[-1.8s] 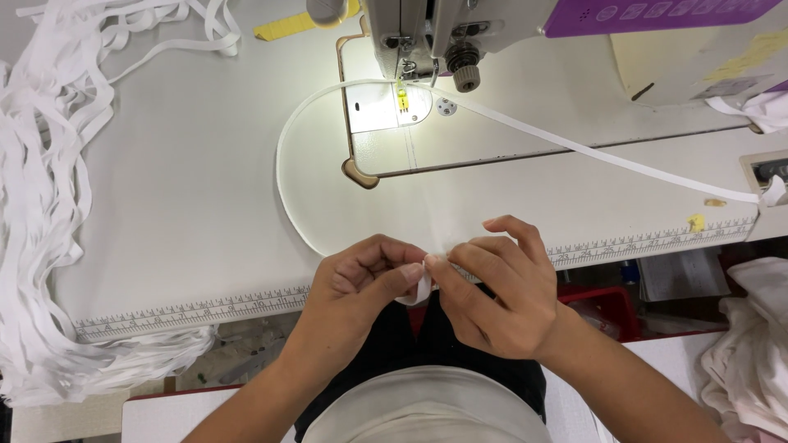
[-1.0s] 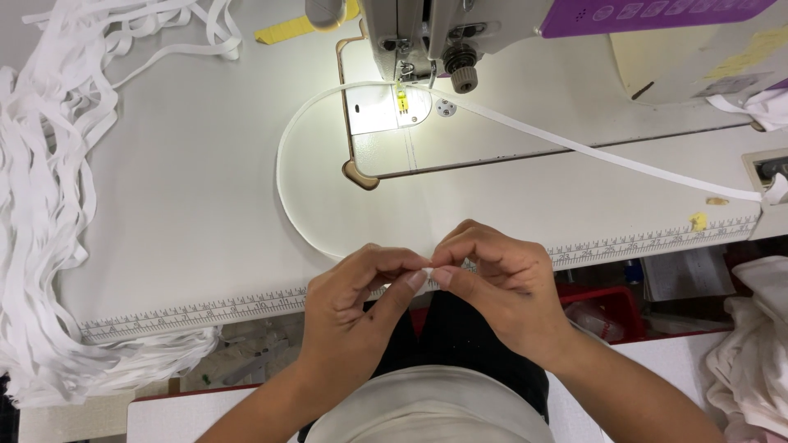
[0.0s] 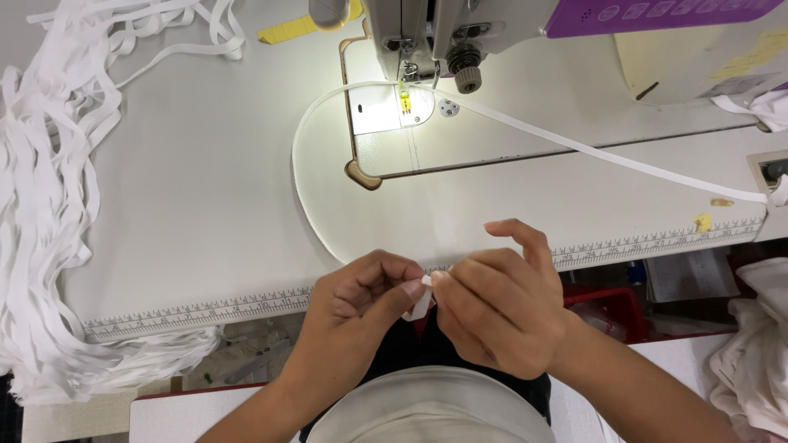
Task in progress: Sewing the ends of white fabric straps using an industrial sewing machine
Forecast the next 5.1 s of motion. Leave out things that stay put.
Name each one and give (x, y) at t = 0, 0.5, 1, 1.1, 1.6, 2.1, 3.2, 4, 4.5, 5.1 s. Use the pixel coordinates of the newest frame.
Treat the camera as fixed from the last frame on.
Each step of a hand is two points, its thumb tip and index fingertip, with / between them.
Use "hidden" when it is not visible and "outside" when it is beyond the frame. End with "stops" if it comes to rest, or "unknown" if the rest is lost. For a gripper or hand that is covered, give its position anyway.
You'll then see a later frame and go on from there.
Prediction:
white fabric strap: (363, 85) (368, 87) (369, 88) (374, 88) (370, 91) (370, 89) (369, 86) (427, 128) (400, 124) (329, 77)
left hand: (419, 285)/(422, 289) (411, 281)/(423, 291) (407, 272)/(413, 271) (406, 271)/(415, 268) (405, 292)/(410, 298) (402, 287)/(400, 298) (396, 278)/(397, 283) (382, 114)/(380, 124) (381, 113)/(380, 115) (382, 125)/(388, 117)
right hand: (445, 289)/(437, 283) (446, 290)/(436, 289) (434, 280)/(426, 275) (427, 277)/(419, 277) (418, 292)/(421, 299) (417, 300)/(400, 287) (412, 280)/(414, 290) (456, 139)/(452, 116) (425, 134)/(428, 119) (432, 146)/(416, 121)

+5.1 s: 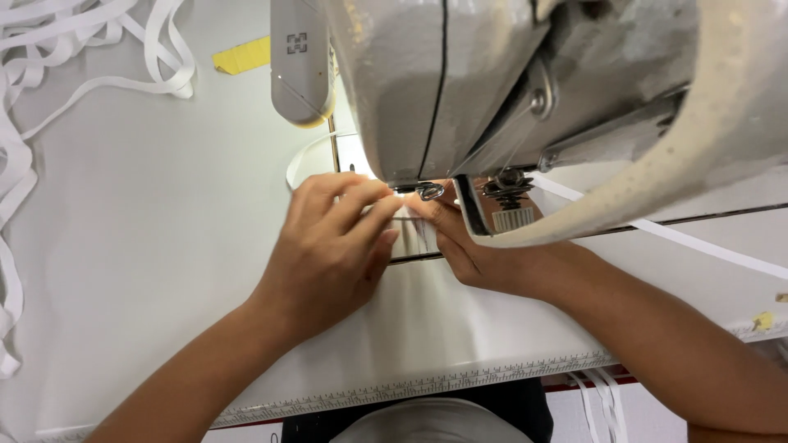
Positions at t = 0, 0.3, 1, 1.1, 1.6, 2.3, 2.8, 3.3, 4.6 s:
white fabric strap: (314, 143) (315, 137) (344, 132) (345, 129) (344, 130) (342, 133) (346, 135) (340, 137) (329, 144)
left hand: (387, 224)/(394, 205) (382, 216)/(399, 202) (380, 217)/(400, 197) (380, 218)/(399, 199) (374, 220)/(396, 201) (376, 223)/(398, 204) (381, 225)/(399, 204) (380, 225)/(397, 206) (364, 211)/(373, 222)
right hand: (447, 219)/(428, 190) (447, 228)/(420, 192) (466, 191)/(494, 176) (435, 188)/(456, 176) (453, 177)/(463, 175) (439, 198)/(439, 195) (470, 207)/(464, 203) (442, 235)/(429, 204) (439, 221)/(459, 225)

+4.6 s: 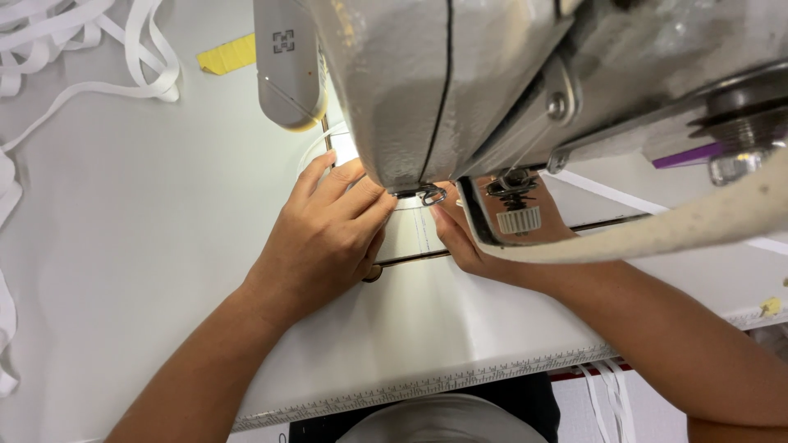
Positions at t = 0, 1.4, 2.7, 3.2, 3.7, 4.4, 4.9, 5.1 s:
white fabric strap: (330, 133) (335, 124) (405, 198) (326, 126) (328, 122) (340, 120) stops
left hand: (369, 201)/(379, 211) (362, 198)/(379, 206) (358, 199)/(368, 215) (356, 199)/(370, 207) (356, 197)/(372, 205) (359, 196)/(390, 169) (368, 185)/(370, 194) (382, 194)/(375, 196)
right hand: (445, 208)/(466, 212) (441, 210)/(448, 196) (445, 207)/(465, 199) (437, 201)/(444, 176) (436, 194)/(438, 184) (444, 198)/(430, 173) (426, 236)/(406, 205) (428, 238)/(407, 206)

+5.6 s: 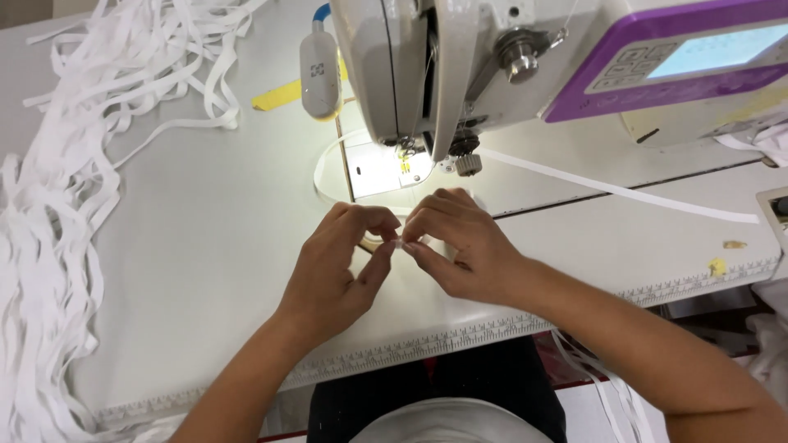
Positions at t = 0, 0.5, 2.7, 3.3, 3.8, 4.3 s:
white fabric strap: (345, 137) (334, 156) (365, 171) (333, 189) (337, 190) (335, 202)
left hand: (385, 242)/(393, 232) (347, 321)/(346, 316) (3, 351)/(38, 383) (487, 361)/(492, 357) (478, 350)/(488, 357) (481, 367)/(493, 370)
right hand: (407, 244)/(408, 250) (442, 255)/(435, 252) outside (519, 358)/(523, 357) (532, 367)/(506, 357) (522, 382)/(505, 371)

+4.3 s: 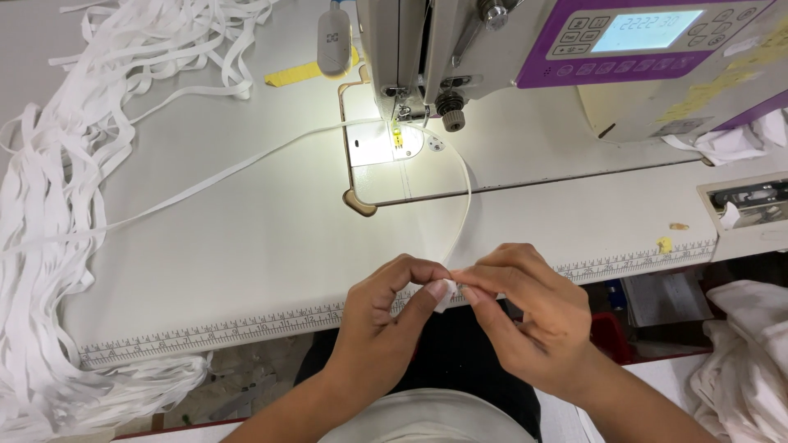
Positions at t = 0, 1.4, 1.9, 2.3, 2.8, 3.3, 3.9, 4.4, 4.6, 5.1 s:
white fabric strap: (326, 129) (329, 129) (333, 129) (335, 130) (332, 131) (334, 128) (315, 112) (302, 123) (287, 94) (294, 80)
left hand: (439, 283)/(450, 288) (438, 296)/(443, 301) (424, 283)/(438, 280) (431, 295)/(434, 301) (422, 292)/(424, 297) (419, 289)/(426, 297) (401, 261)/(401, 264) (384, 171)/(378, 175) (386, 168)/(377, 176) (369, 169)/(384, 157)
right hand: (470, 285)/(456, 275) (457, 311)/(458, 306) (449, 289)/(446, 295) (446, 301)/(450, 315) (440, 299)/(422, 278) (439, 290)/(439, 299) (456, 276)/(446, 272) (474, 168)/(470, 147) (413, 186)/(400, 170) (415, 171)/(392, 150)

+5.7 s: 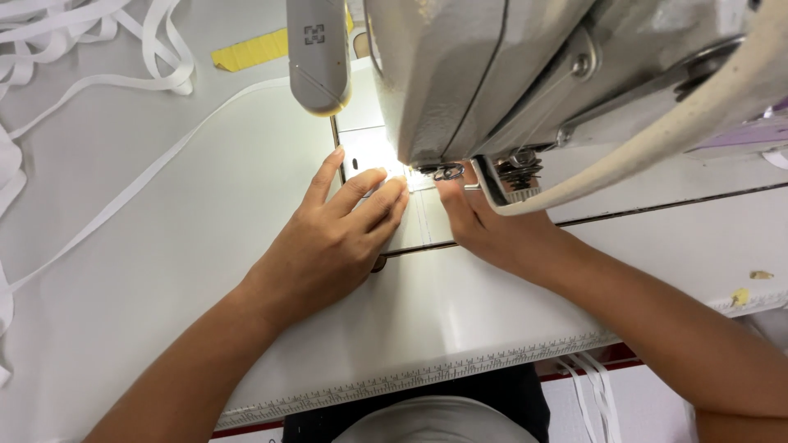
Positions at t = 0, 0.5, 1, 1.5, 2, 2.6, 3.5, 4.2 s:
left hand: (377, 216)/(402, 197) (372, 217)/(396, 197) (373, 211)/(399, 179) (373, 210)/(394, 180) (368, 213)/(397, 178) (366, 208)/(382, 197) stops
right hand: (456, 178)/(458, 184) (436, 167)/(445, 170) (451, 172)/(452, 174) (483, 169)/(485, 191) (489, 178)/(457, 189) (469, 196)/(461, 195) (482, 177)/(461, 191) (444, 208)/(439, 194)

